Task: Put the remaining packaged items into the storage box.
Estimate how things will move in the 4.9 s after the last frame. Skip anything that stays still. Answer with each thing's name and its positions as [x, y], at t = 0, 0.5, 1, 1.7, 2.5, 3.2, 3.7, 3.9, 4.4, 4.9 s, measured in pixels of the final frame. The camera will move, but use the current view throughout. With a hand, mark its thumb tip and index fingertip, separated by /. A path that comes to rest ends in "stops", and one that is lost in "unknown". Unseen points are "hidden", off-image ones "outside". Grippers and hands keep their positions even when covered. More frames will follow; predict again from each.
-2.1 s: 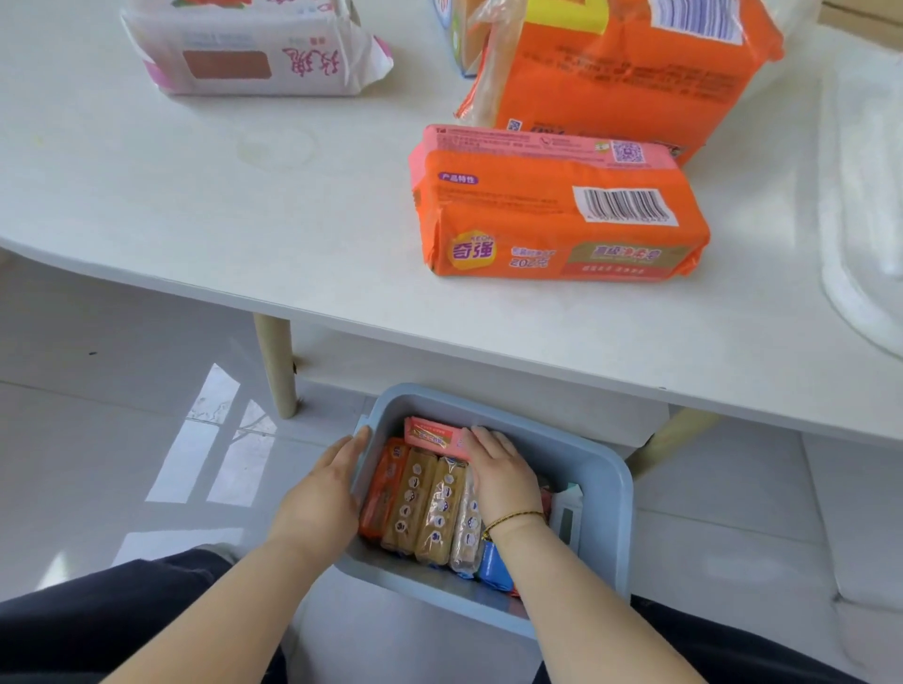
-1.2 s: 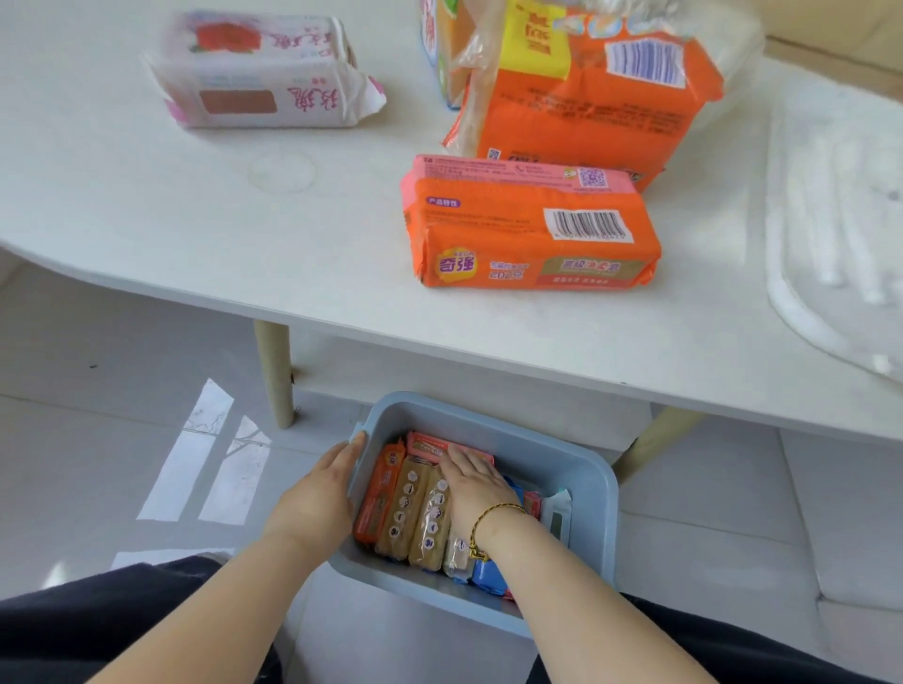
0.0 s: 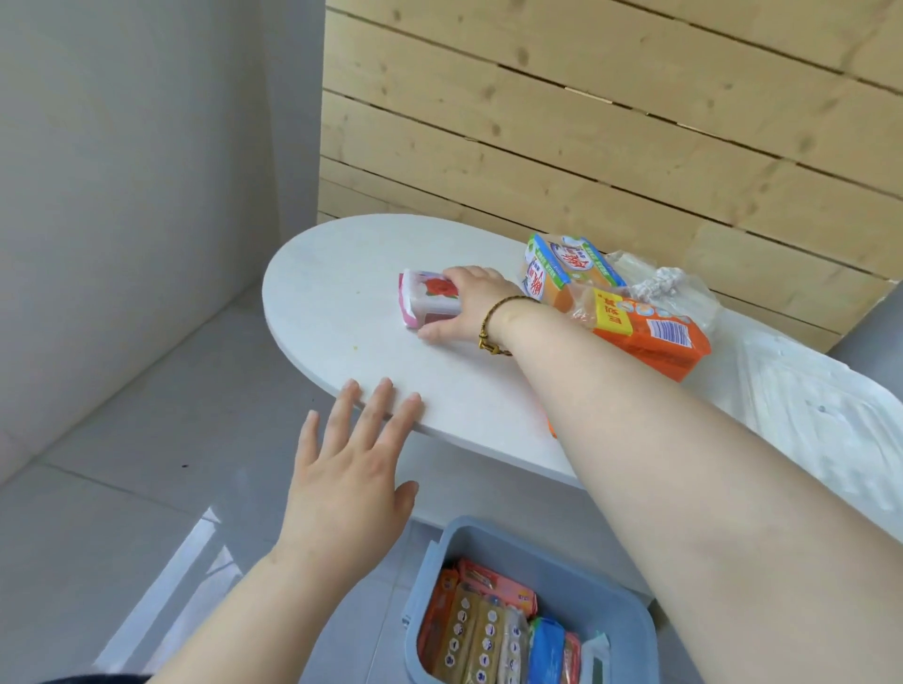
white and pink rose soap pack: [443, 299] [453, 324] [607, 574] [608, 605] [570, 612] [574, 609] [570, 618] stops
left hand: [419, 457]/[410, 371] [414, 434]/[386, 358] [568, 595]/[586, 498] [483, 595]/[465, 532] [445, 606]/[424, 544] [448, 612]/[426, 543] [450, 611]/[426, 545] [452, 609]/[427, 544] [455, 609]/[429, 544] [549, 546]/[551, 537]
right hand: [416, 330]/[439, 282] [419, 338]/[451, 298] [571, 584]/[559, 554] [619, 607]/[612, 583] [566, 637]/[551, 591] [536, 632]/[551, 585] [553, 649]/[578, 612] [546, 638]/[571, 606] [530, 630]/[543, 590] [636, 479]/[629, 472]

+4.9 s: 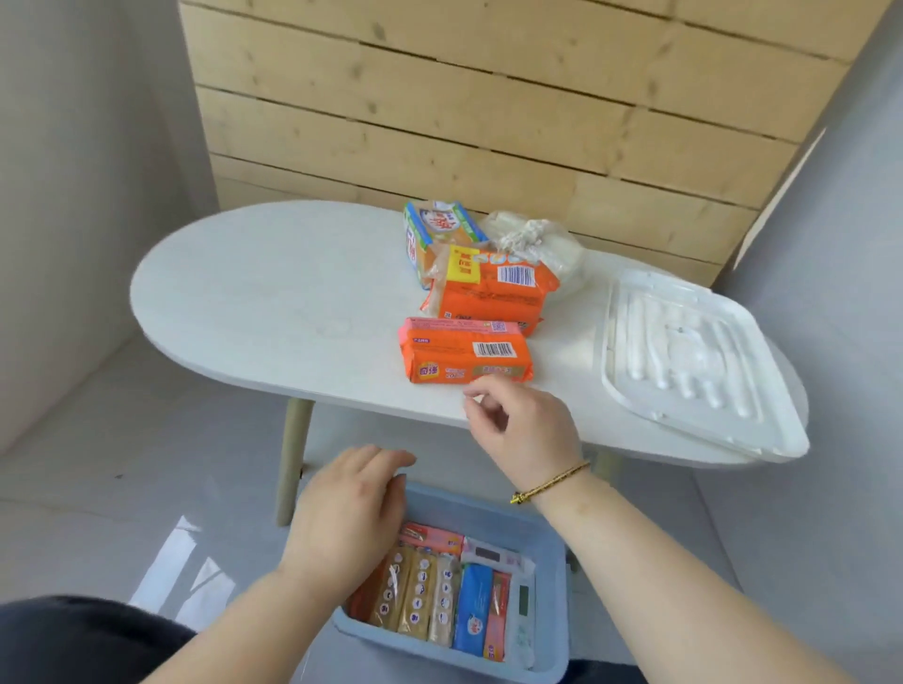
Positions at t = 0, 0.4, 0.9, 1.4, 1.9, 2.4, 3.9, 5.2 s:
orange soap bar pack with pink edge: [464, 351] [462, 351] [455, 387] [425, 561] [379, 573] [370, 569] [368, 559] [368, 559]
large orange pack with yellow label: [490, 288] [490, 288] [490, 288] [490, 288] [490, 288] [490, 288] [483, 289] [442, 578]
left hand: [397, 472]/[408, 467] [353, 438]/[344, 365] [340, 439]/[341, 370] [331, 527]/[324, 503] [361, 555]/[343, 530] [348, 574]/[343, 524] [351, 417]/[342, 360] [351, 531]/[339, 491]
right hand: [468, 402]/[463, 398] [459, 385]/[443, 313] [431, 415]/[432, 338] [401, 570]/[415, 509] [358, 563]/[382, 552] [354, 555]/[374, 552] [467, 313]/[483, 245] [417, 584]/[450, 521]

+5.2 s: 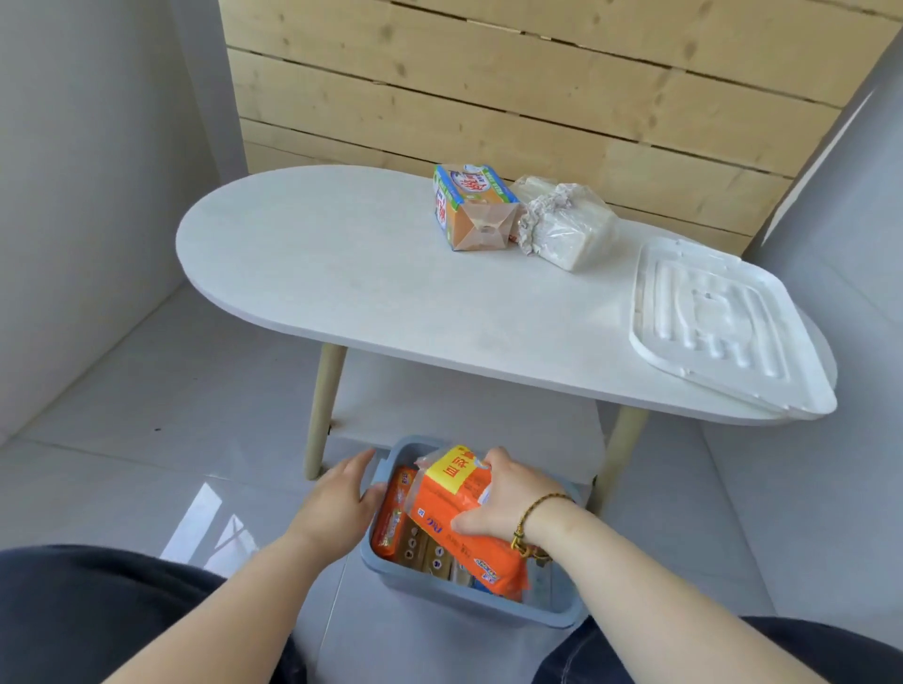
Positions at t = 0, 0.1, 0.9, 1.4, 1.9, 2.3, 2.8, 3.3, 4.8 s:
large orange pack with yellow label: [468, 522] [465, 526] [424, 524] stops
blue and green soap multipack: [474, 206] [474, 206] [474, 206] [474, 206] [474, 206] [473, 207] [468, 219] [486, 316] [474, 540]
left hand: [383, 475]/[370, 441] [391, 482]/[380, 450] [386, 493]/[372, 477] [392, 480]/[377, 457] [424, 357]/[423, 345] [380, 324]/[372, 296] [376, 322]/[366, 335] [413, 360]/[392, 304] [402, 515]/[374, 473]
right hand: [447, 523]/[476, 470] [445, 521]/[478, 482] [408, 518]/[458, 479] [417, 509]/[452, 479] [491, 317]/[485, 321] [447, 214]/[493, 167] [443, 222]/[483, 172] [478, 327]/[518, 259] [458, 522]/[480, 497]

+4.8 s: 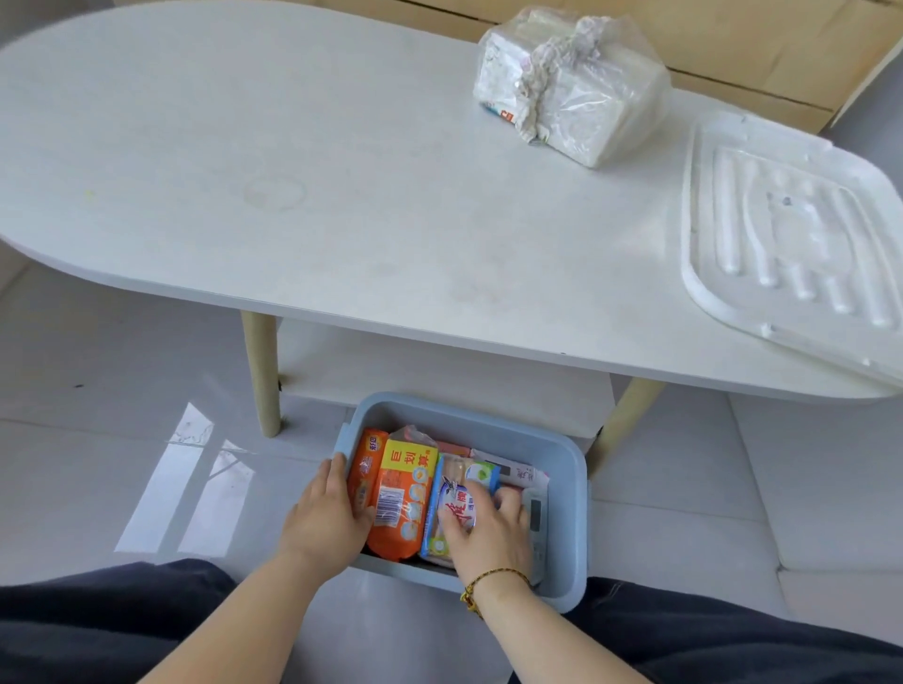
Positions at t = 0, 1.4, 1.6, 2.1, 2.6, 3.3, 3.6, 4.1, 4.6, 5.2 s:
knotted clear bag of white soap bars: [570, 87] [570, 87] [556, 85] [556, 143] [598, 414] [545, 503] [533, 499] [527, 507] [527, 510] [530, 526]
left hand: [371, 495]/[335, 442] [352, 277]/[331, 274] [346, 289]/[334, 268] [343, 293]/[331, 273] [342, 431]/[321, 352] [377, 478]/[360, 434] [389, 487]/[353, 438] [390, 500]/[361, 446] [392, 504]/[367, 450] [440, 493]/[443, 435]
right hand: [439, 498]/[466, 462] [528, 128]/outside [537, 102]/outside [544, 156]/[584, 76] [601, 463]/[625, 277] [521, 505]/[583, 462] [497, 503]/[571, 475] [482, 506]/[549, 480] [453, 519]/[507, 472] [549, 463]/[554, 425]

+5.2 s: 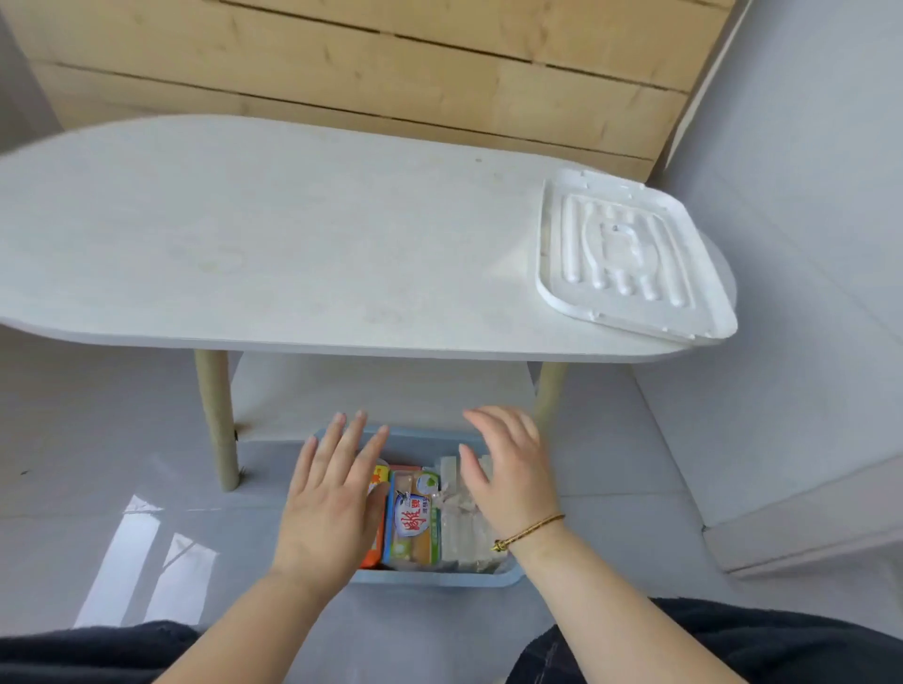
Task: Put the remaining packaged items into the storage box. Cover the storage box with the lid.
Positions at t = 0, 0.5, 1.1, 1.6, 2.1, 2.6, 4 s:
white plastic box lid: [629, 254] [625, 253] [598, 274] [411, 338] [403, 495] [412, 504] [413, 508]
left hand: [380, 478]/[380, 435] [417, 423]/[371, 343] [384, 393]/[338, 307] [161, 321]/[58, 247] [239, 502]/[189, 456] [354, 514]/[284, 460] [369, 485]/[329, 447]
right hand: [464, 440]/[465, 411] [614, 324]/[593, 298] [626, 379]/[614, 360] outside [587, 493]/[561, 499] [516, 477]/[544, 441] [495, 475]/[542, 450]

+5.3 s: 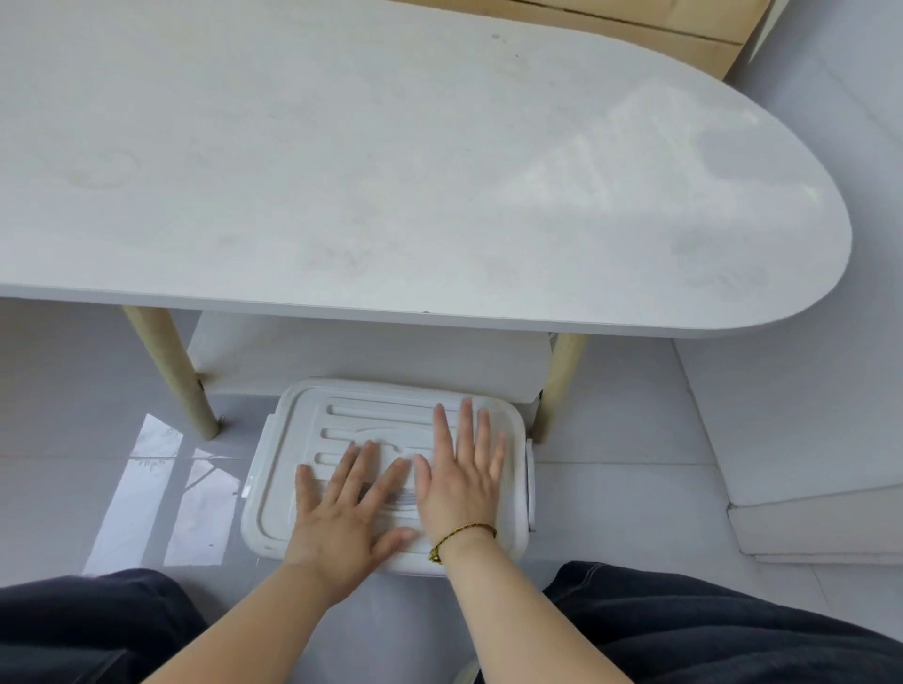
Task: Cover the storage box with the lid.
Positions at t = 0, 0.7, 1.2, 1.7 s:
left hand: [404, 534]/[395, 448] [295, 443]/[282, 452] [284, 435]/[281, 450] [265, 450]/[262, 433]
right hand: [414, 455]/[439, 419] [358, 485]/[376, 466] [354, 489]/[372, 475] [344, 481]/[340, 437]

